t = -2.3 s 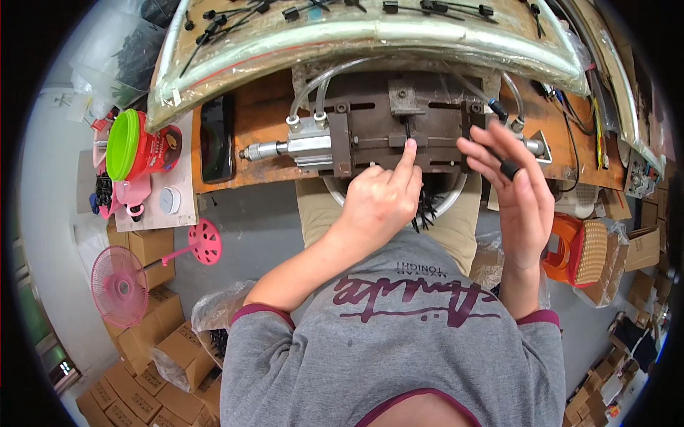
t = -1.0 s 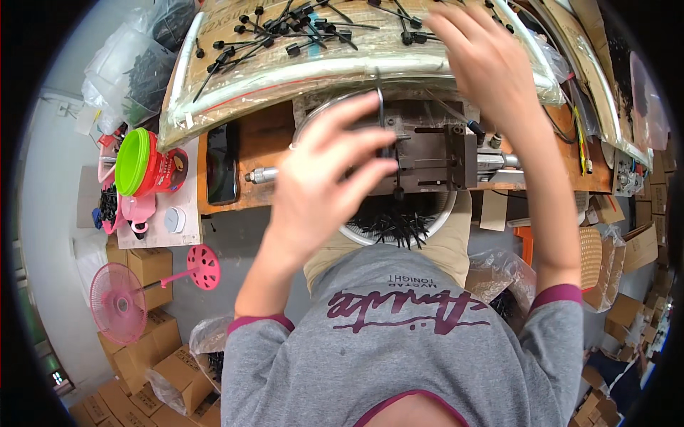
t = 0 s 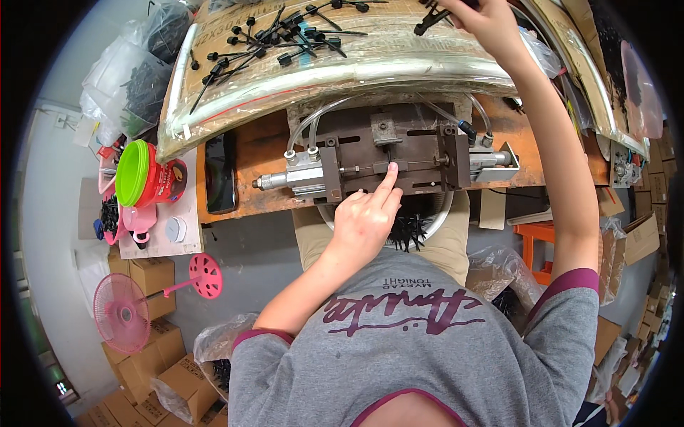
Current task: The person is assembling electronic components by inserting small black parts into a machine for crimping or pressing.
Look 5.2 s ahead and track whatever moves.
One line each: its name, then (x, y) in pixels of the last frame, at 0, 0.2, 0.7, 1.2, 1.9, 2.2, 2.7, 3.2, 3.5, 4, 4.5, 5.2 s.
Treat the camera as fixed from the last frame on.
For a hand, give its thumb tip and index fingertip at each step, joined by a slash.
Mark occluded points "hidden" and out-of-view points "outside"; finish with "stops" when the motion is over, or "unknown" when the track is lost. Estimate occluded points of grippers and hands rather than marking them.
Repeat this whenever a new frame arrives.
bunch of black plastic wands: (435, 17) (444, 38) (469, 128) (479, 160) (439, 157) (461, 177) (436, 228) (450, 202) (446, 201) (433, 206) hidden hidden
black plastic wand with cap: hidden hidden (400, 191) (392, 157) hidden hidden hidden hidden hidden hidden hidden hidden
black plastic wand with cap: hidden hidden hidden hidden (387, 172) (392, 158) (391, 164) hidden hidden hidden hidden hidden
black plastic wand with cap: hidden hidden hidden hidden hidden hidden hidden (389, 178) (392, 159) (392, 172) hidden hidden
black plastic wand with cap: hidden hidden hidden hidden hidden hidden hidden hidden hidden (419, 227) (392, 159) (389, 156)
black plastic wand with cap: hidden hidden hidden hidden hidden hidden hidden hidden hidden hidden (471, 188) (488, 168)
left hand: (395, 209)/(394, 194) (404, 197)/(400, 172) (404, 222)/(404, 200) (396, 207)/(397, 193) (395, 215)/(396, 200) (393, 206)/(396, 193) (426, 223)/(423, 185) (397, 212)/(395, 188) (400, 208)/(396, 194) (423, 237)/(427, 209) (393, 209)/(398, 193) (395, 207)/(392, 178)
right hand: outside (461, 33)/(454, 25) (467, 117)/(461, 109) (465, 160)/(474, 151) (442, 171)/(444, 157) (454, 179)/(463, 165) (421, 218)/(419, 202) (439, 197)/(438, 185) (458, 181)/(453, 172) (446, 178)/(437, 160) (473, 170)/(478, 144) (483, 184)/(487, 151)

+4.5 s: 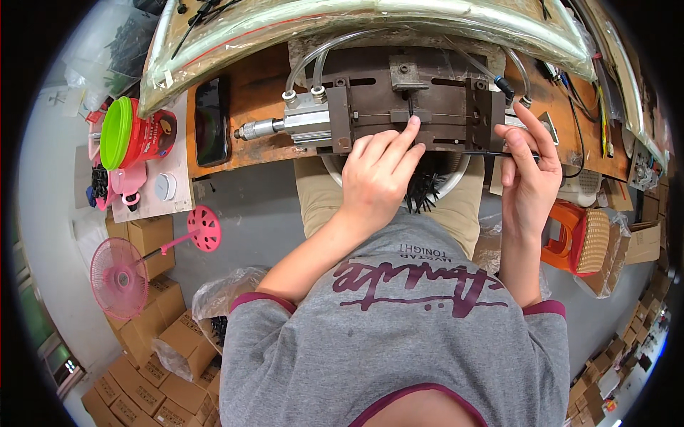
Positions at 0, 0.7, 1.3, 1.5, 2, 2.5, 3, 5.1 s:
black plastic wand with cap: (502, 155) (529, 136) (411, 107) (410, 105) (410, 106) (430, 142) (438, 175) (434, 138)
bunch of black plastic wands: hidden hidden outside outside outside outside outside (347, 52)
left hand: (408, 165)/(416, 147) (413, 164)/(412, 130) outside outside outside (406, 13)/outside (423, 111)/(429, 118) (353, 61)/(359, 49)
right hand: (507, 135)/(514, 106) (521, 154)/(529, 117) (422, 165)/(421, 153) (415, 166)/(416, 152) (412, 162)/(414, 149) (425, 199)/(435, 175) (435, 238)/(443, 203) (433, 185)/(444, 159)

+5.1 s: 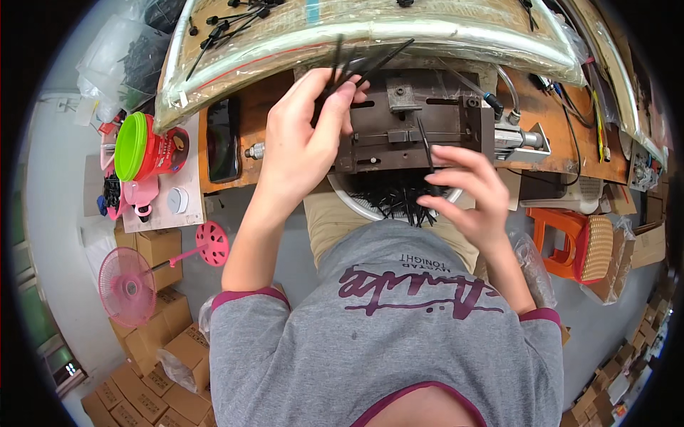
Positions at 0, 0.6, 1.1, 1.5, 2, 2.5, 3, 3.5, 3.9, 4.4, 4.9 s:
black plastic wand with cap: (427, 155) (407, 126) hidden hidden hidden hidden hidden hidden hidden hidden hidden
bunch of black plastic wands: (344, 80) (342, 114) (390, 180) (356, 166) (351, 162) (338, 144) (334, 151) hidden hidden hidden hidden
black plastic wand with cap: hidden hidden (411, 156) (406, 133) (403, 127) hidden hidden hidden hidden hidden hidden
black plastic wand with cap: hidden hidden hidden hidden hidden hidden hidden (339, 155) (368, 121) (404, 129) (408, 127)
black plastic wand with cap: hidden hidden hidden hidden hidden hidden hidden hidden outside outside (434, 86)
left hand: (350, 88)/(355, 76) (353, 129)/(369, 132) (404, 186)/(412, 184) (362, 153)/(379, 182) (359, 153)/(384, 151) (351, 152)/(376, 155) (360, 153)/(384, 145) (373, 168)/(379, 132) (366, 175)/(360, 124) (412, 189)/(410, 172) (408, 181)/(409, 166)
right hand: (428, 199)/(437, 174) (414, 179)/(410, 165) (417, 203)/(425, 185) (418, 189)/(417, 174) (411, 194)/(410, 170) (418, 189)/(418, 174) (404, 195)/(404, 174) (414, 189)/(420, 174) (413, 177)/(416, 164) (397, 3)/outside (441, 112)/(445, 85)

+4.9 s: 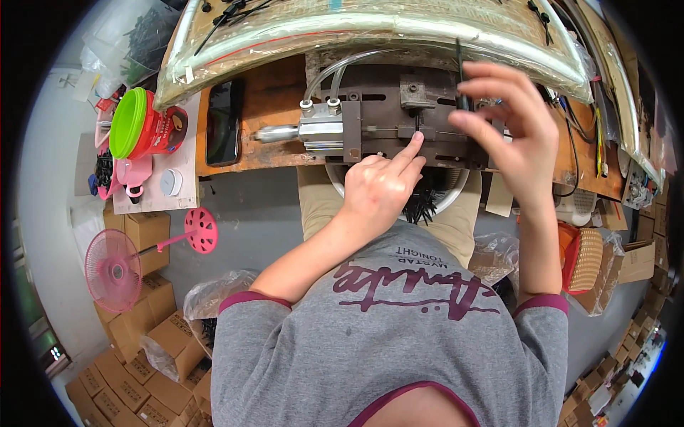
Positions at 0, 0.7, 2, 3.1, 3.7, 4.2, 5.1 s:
black plastic wand with cap: (461, 85) (418, 122) (429, 180) (493, 198) (421, 129) (421, 121) hidden
pile of black plastic wands: (235, 13) (235, 13) outside outside outside outside hidden
black plastic wand with cap: hidden hidden hidden (452, 94) (390, 98) (394, 116) (417, 124)
left hand: (412, 178)/(415, 163) (384, 155)/(368, 121) (413, 7)/outside (448, 156)/(486, 134) (383, 146)/(377, 126) (390, 171)/(394, 137) (416, 179)/(420, 164)
right hand: (458, 112)/(465, 86) (420, 177)/(422, 165) (420, 223)/(428, 203) (471, 164)/(478, 112) (419, 187)/(421, 172) (420, 182)/(424, 172) outside

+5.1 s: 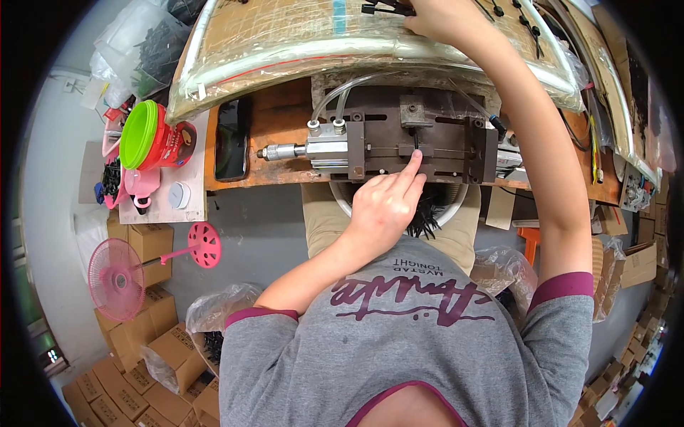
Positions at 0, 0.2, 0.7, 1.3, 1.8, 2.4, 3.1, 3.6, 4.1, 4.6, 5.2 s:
bunch of black plastic wands: (390, 9) (409, 12) (451, 163) (480, 175) (471, 186) (484, 172) (472, 171) (484, 175) (462, 171) (495, 172) hidden
black plastic wand with cap: hidden hidden (431, 177) (416, 144) (417, 152) hidden hidden hidden hidden hidden hidden
black plastic wand with cap: hidden hidden hidden hidden (447, 202) (417, 144) (417, 156) hidden hidden hidden hidden
black plastic wand with cap: hidden hidden hidden hidden hidden hidden (430, 174) (415, 144) (417, 153) hidden hidden
black plastic wand with cap: hidden hidden hidden hidden hidden hidden hidden hidden (444, 193) (415, 146) (417, 155)
left hand: (415, 194)/(419, 180) (414, 192)/(417, 178) (425, 204)/(428, 164) (413, 195)/(417, 180) (432, 218)/(440, 187) (413, 196)/(417, 181) (426, 212)/(435, 189) (413, 193)/(416, 179) (436, 219)/(444, 195) (416, 196)/(418, 181) (431, 221)/(438, 197)
right hand: (417, 16)/(414, 3) (434, 33)/(428, 8) (467, 158)/(453, 131) (483, 169)/(478, 151) (469, 185)/(468, 164) (487, 179)/(480, 154) (470, 181)/(464, 162) (480, 179)/(481, 168) (450, 195)/(452, 178) (485, 174)/(488, 155) (458, 181)/(460, 158)

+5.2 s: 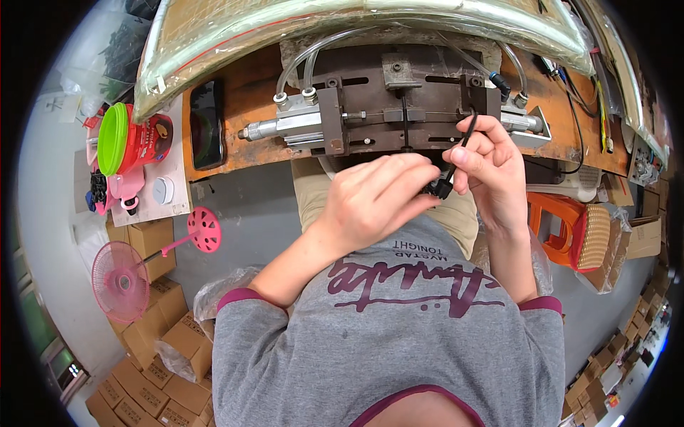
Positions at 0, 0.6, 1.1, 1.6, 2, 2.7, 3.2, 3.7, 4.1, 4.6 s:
black plastic wand with cap: (454, 162) (404, 108) (406, 108) hidden hidden hidden hidden hidden hidden hidden
bunch of black plastic wands: hidden outside outside (456, 67) (485, 116) (478, 122) (472, 134) hidden hidden hidden
black plastic wand with cap: hidden hidden hidden hidden hidden hidden (405, 115) (405, 107) (409, 120) (383, 141)
black plastic wand with cap: hidden hidden hidden hidden hidden hidden hidden (458, 134) (420, 117) (404, 105)
left hand: (427, 195)/(432, 168) (404, 166)/(408, 151) (404, 165)/(406, 150) (427, 176)/(414, 129) (407, 175)/(412, 155) (424, 185)/(424, 148) (407, 173)/(408, 154) (406, 163)/(407, 147) (405, 174)/(406, 155) (383, 191)/(381, 164)
right hand: (455, 149)/(457, 122) outside outside (440, 58)/(436, 59) (464, 111)/(458, 101) (459, 154)/(467, 148) (460, 149)/(469, 112) (445, 165)/(455, 149) (424, 169)/(427, 155) (409, 162)/(411, 147)

